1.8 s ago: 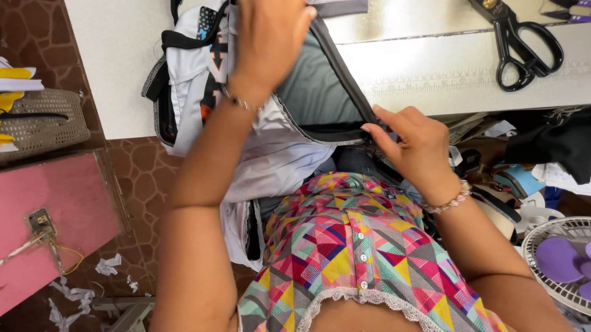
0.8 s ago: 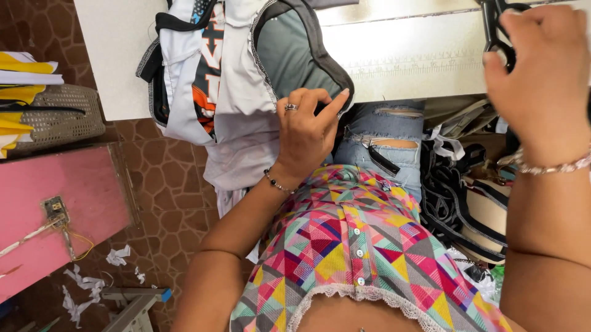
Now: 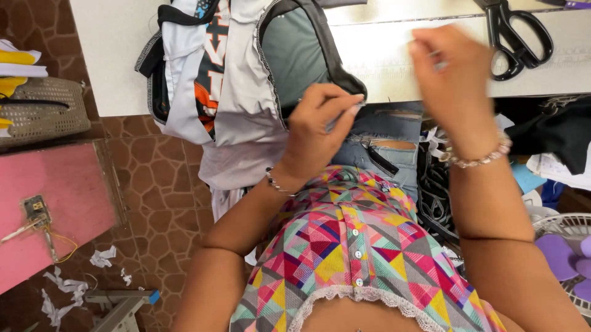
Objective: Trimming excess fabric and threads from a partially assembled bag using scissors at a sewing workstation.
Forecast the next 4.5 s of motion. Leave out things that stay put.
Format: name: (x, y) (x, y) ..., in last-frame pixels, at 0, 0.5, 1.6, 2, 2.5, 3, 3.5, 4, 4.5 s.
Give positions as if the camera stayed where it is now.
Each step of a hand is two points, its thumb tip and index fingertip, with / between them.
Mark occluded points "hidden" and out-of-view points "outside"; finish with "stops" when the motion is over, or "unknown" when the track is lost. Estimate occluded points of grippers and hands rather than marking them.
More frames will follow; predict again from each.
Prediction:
large black tailor's scissors: (506, 28) (501, 29) (437, 166) (436, 170) (423, 161) (417, 157) (425, 163) (419, 168) (422, 176)
white printed garment with black trim and dark lining: (242, 92) (253, 86) (255, 90) (256, 80) (263, 74) (265, 65) (241, 85) (249, 108) (256, 106)
short black trim offcut: hidden hidden hidden hidden hidden hidden (363, 40) (361, 65) (370, 61)
left hand: (352, 106)/(359, 95) (373, 108)/(381, 104) (376, 115)/(381, 118) (379, 117)/(381, 119) (379, 122)/(384, 123) (353, 121)/(355, 116) (336, 73)/(338, 48) (327, 49)/(330, 44) (341, 45)/(334, 27)
right hand: (421, 45)/(414, 38) (497, 65)/(525, 55) (449, 204)/(461, 203) (438, 202)/(453, 202) (425, 190)/(449, 198) (428, 185)/(433, 202) (441, 193)/(430, 203) (425, 200)/(422, 206) (441, 199)/(421, 214)

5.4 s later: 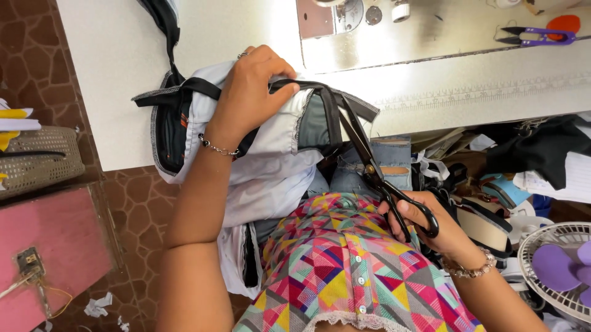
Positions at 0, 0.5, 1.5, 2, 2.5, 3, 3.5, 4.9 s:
large black tailor's scissors: (379, 180) (382, 183) (361, 168) (370, 172) (361, 166) (364, 167) (365, 167) (390, 181)
white printed garment with black trim and dark lining: (254, 148) (260, 150) (242, 131) (243, 131) (243, 131) (242, 131) (243, 132) (251, 133)
left hand: (293, 85)/(292, 83) (322, 71)/(322, 69) (326, 113)/(315, 79) (327, 112)/(318, 80) (325, 113)/(315, 79) (325, 113)/(315, 79) (325, 113)/(316, 80) (324, 112)/(326, 112)
right hand: (398, 203)/(379, 215) (400, 203)/(379, 217) (372, 196)/(366, 211) (383, 201)/(379, 218) (363, 199)/(369, 212) (364, 200)/(389, 216) (365, 196)/(383, 217) (402, 212)/(405, 235)

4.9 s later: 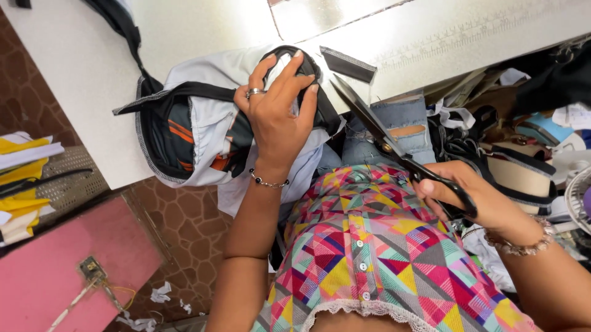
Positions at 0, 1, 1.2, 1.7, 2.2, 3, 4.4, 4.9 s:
large black tailor's scissors: (397, 153) (388, 126) (434, 162) outside outside stops
white printed garment with black trim and dark lining: (235, 127) (230, 128) (231, 132) (221, 144) (229, 154) (234, 160) (246, 115) (266, 122)
left hand: (311, 85)/(313, 85) (320, 93)/(317, 91) (280, 81)/(283, 74) (322, 145)/(335, 123) (176, 112)/(176, 102) (152, 135)/(148, 125) unknown
right hand: (417, 184)/(425, 206) (393, 165)/(426, 174) (448, 193)/(492, 185) (450, 29)/(503, 28) (289, 89)/(277, 60) (340, 46)/(337, 52) (306, 60)/(306, 50) (318, 61)/(318, 56)

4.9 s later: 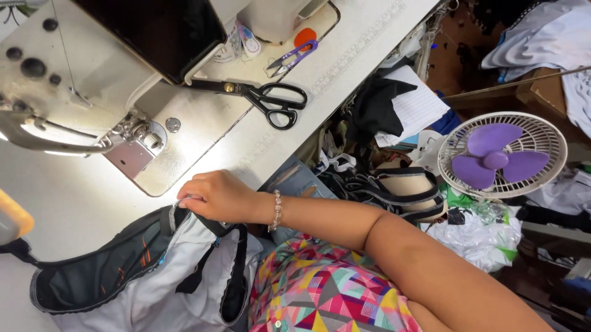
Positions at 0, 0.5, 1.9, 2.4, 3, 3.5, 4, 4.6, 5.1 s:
large black tailor's scissors: (244, 90) (244, 90) (244, 90) (244, 90) (244, 90) (244, 90) (244, 90) (244, 90) (275, 120)
white printed garment with black trim and dark lining: (157, 272) (75, 304) (51, 315) (45, 318) outside outside (58, 319) (67, 306) (81, 302)
short black trim offcut: hidden hidden hidden hidden (157, 260) outside (177, 200) stops
right hand: (183, 202)/(182, 199) (189, 205)/(189, 203) (189, 211)/(186, 192) (199, 217)/(203, 216) (200, 243)/(213, 235) (189, 301)/(189, 306) (231, 244)/(209, 229) (242, 243)/(218, 218) (289, 119)/(287, 108)

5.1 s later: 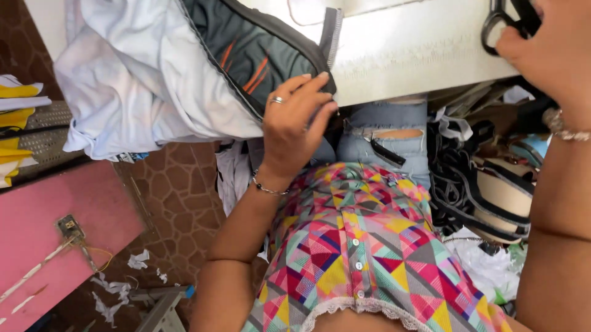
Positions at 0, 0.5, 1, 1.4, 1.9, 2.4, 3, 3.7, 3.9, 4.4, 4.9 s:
large black tailor's scissors: (510, 14) (414, 149) (346, 135) (355, 131) (348, 122) (354, 116) (322, 111) (283, 93) (269, 89) (272, 96) (377, 129)
white printed garment with black trim and dark lining: (189, 74) (183, 83) (180, 96) (175, 94) (172, 84) (174, 78) (161, 74) (154, 72) (152, 71) (152, 73) (163, 80)
short black trim offcut: (331, 35) (331, 35) (331, 35) (331, 35) (331, 35) (331, 35) (331, 35) (331, 35) (331, 35) (331, 35) (443, 84)
left hand: (331, 99)/(325, 95) (317, 94)/(314, 93) (329, 105)/(324, 103) (327, 105)/(324, 101) (322, 103)/(314, 101) (321, 105)/(312, 105) (276, 60)/(239, 10) (274, 61)/(231, 22) (272, 63)/(231, 33) (271, 65)/(232, 36) (351, 174)/(374, 147)
right hand: (509, 27)/(537, 8) (442, 196)/(446, 196) (393, 179)/(411, 181) (396, 174)/(422, 180) (397, 163)/(424, 176) (392, 159)/(434, 169) (399, 140)/(403, 176) (340, 139)/(378, 150) (332, 136)/(368, 151) (336, 136)/(372, 156) (422, 146)/(441, 179)

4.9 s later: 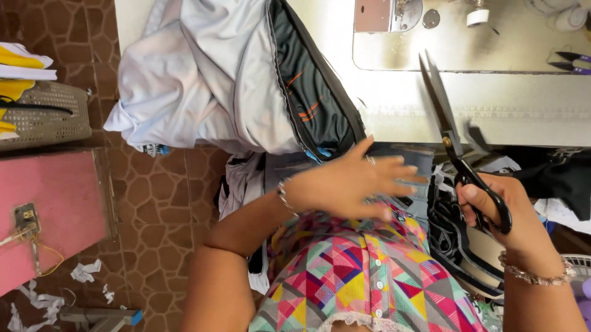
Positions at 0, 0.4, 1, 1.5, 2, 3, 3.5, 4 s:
large black tailor's scissors: (454, 155) (391, 150) (378, 126) (435, 157) (448, 208) (430, 217) (413, 216) (476, 135)
white printed garment with black trim and dark lining: (235, 83) (230, 78) (226, 78) (215, 97) (238, 193) (259, 197) (265, 197) (267, 194)
white garment with black trim: hidden hidden hidden hidden (318, 148) (291, 155) (295, 156) (300, 154)
left hand: (389, 199)/(414, 178) (323, 78)/(314, 63) (306, 58)/(300, 43) (291, 32)/(267, 30) (332, 232)/(329, 202) (329, 219)/(341, 190) (332, 217)/(341, 183) (329, 217)/(338, 177)
right hand: (457, 184)/(467, 216) (402, 164)/(413, 196) (382, 145)/(397, 174) (432, 199)/(452, 210) (487, 244)/(485, 240) (455, 246)/(465, 237) (442, 247)/(462, 237) (449, 219)/(436, 185)

